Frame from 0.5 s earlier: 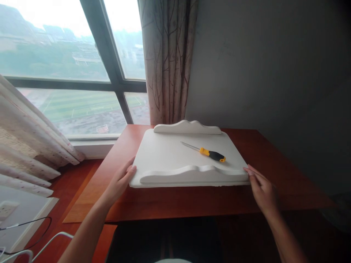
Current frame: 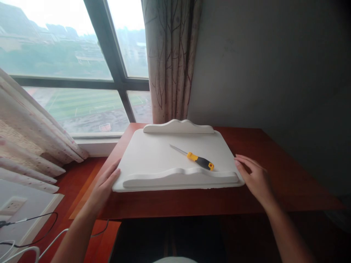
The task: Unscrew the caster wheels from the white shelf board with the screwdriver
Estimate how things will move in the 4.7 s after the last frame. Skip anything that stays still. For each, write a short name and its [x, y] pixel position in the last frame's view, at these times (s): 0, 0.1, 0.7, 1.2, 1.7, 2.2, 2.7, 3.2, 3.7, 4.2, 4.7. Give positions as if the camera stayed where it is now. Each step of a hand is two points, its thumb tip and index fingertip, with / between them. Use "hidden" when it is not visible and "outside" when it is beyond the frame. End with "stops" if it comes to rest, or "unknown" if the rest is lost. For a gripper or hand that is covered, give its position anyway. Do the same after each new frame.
white shelf board with casters: [178, 157] [178, 157] [178, 158] [179, 158] [179, 158] [179, 158] [179, 157] [180, 158] [179, 148] [177, 154] [180, 154]
yellow and black screwdriver: [194, 157] [194, 157] [197, 154] [242, 162] [243, 168] [243, 167] [243, 168] [246, 180] [246, 180] hidden hidden
left hand: [120, 168]/[123, 159] [120, 168]/[123, 159] [120, 168]/[123, 159] [121, 168]/[123, 159] [121, 168]/[124, 159] [122, 168]/[123, 158] [122, 167]/[123, 157] [130, 151]/[134, 153] [130, 144]/[131, 143] [118, 151]/[117, 140] [123, 154]/[124, 143]
right hand: [236, 163]/[233, 160] [223, 158]/[221, 154] [201, 157]/[198, 154] [241, 164]/[242, 163] [241, 170]/[238, 165] [240, 169]/[237, 164] [240, 170]/[237, 164] [233, 152]/[230, 154] [231, 147]/[231, 149] [242, 153]/[233, 145] [236, 151]/[230, 140]

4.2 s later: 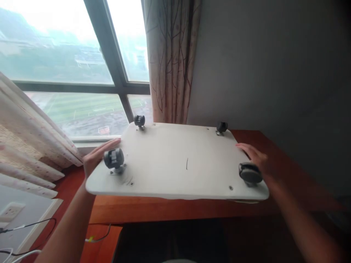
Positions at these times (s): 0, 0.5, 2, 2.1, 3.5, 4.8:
yellow and black screwdriver: hidden hidden [261, 157] [269, 149] [246, 161] [242, 157]
dark metal screw: [231, 188] [231, 188] [231, 188] [231, 188] [231, 188] [223, 174]
left hand: [121, 155]/[120, 144] [126, 158]/[127, 147] [171, 207]/[184, 194] [187, 205]/[199, 190] [191, 194]/[200, 182] [223, 194]/[220, 173]
right hand: [242, 156]/[233, 148] [236, 153]/[230, 143] [268, 165]/[271, 158] [284, 153]/[292, 148] [256, 147]/[255, 137] [252, 147]/[241, 129]

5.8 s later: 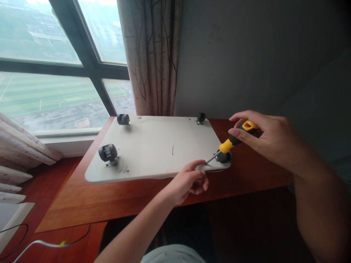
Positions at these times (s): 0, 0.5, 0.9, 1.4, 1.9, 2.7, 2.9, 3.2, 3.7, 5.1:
yellow and black screwdriver: [227, 146] [229, 146] [229, 147] [232, 148] [232, 148] [232, 148] [233, 147] [232, 146] [245, 143] hidden
dark metal screw: [206, 164] [206, 163] [205, 164] [207, 163] [206, 163] [206, 163] [207, 163] [208, 163] [212, 160] [190, 200]
left hand: [206, 173]/[207, 162] [205, 171]/[208, 162] [206, 170]/[207, 163] [204, 170]/[209, 166] [202, 160]/[206, 165] [204, 160]/[205, 165] [204, 164]/[205, 165] [208, 163]/[205, 163] [209, 162]/[203, 162] [186, 189]/[180, 199]
right hand: [235, 132]/[230, 121] [241, 133]/[232, 119] [241, 134]/[234, 119] [245, 137]/[237, 121] [245, 140]/[236, 123] [246, 139]/[238, 122] [245, 135]/[239, 120] [248, 135]/[240, 122] [264, 131]/[259, 118] unknown

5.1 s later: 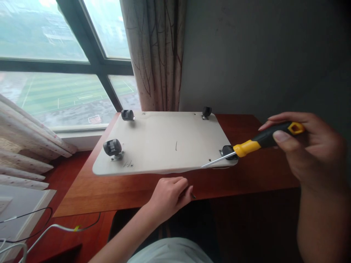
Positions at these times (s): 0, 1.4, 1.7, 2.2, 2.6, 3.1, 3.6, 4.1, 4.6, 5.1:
white shelf board with casters: [166, 140] [166, 140] [166, 140] [165, 132] stops
yellow and black screwdriver: hidden [227, 150] [229, 147] [222, 94] [213, 93] [205, 92] [202, 90] stops
dark metal screw: [193, 196] [177, 178] stops
left hand: [189, 185]/[183, 195] [177, 170]/[171, 175] [175, 172]/[169, 176] [162, 157]/[166, 150] [165, 161]/[169, 156] [164, 161]/[170, 157] [164, 162]/[169, 157] [163, 163]/[170, 158] [161, 165]/[169, 158] [161, 166]/[169, 157]

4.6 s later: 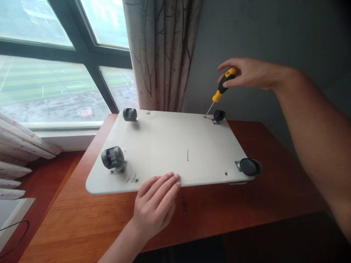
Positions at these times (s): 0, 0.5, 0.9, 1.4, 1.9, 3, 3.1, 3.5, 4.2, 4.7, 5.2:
right hand: [221, 86]/[218, 74] [224, 85]/[218, 72] [221, 77]/[227, 77] [222, 78]/[228, 81] [223, 79]/[224, 74] [224, 77]/[228, 75] [224, 77]/[228, 77] [225, 79]/[225, 75] [223, 78]/[226, 71] [222, 78]/[225, 73] [224, 80]/[221, 71]

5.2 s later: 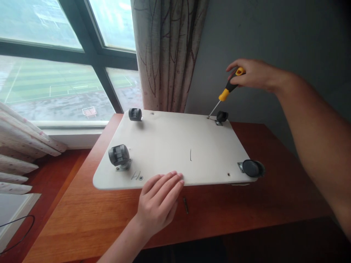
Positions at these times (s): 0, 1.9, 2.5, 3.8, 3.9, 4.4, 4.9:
yellow and black screwdriver: [224, 94] [256, 129] [259, 139] [101, 188] [110, 181] [115, 172] hidden
dark metal screw: [208, 118] hidden [182, 209] [196, 227] stops
right hand: [227, 82]/[225, 73] [278, 124]/[280, 123] [291, 129]/[287, 127] [271, 168]/[265, 165] [261, 171]/[255, 170] [256, 173]/[252, 178] [259, 174]/[250, 178]

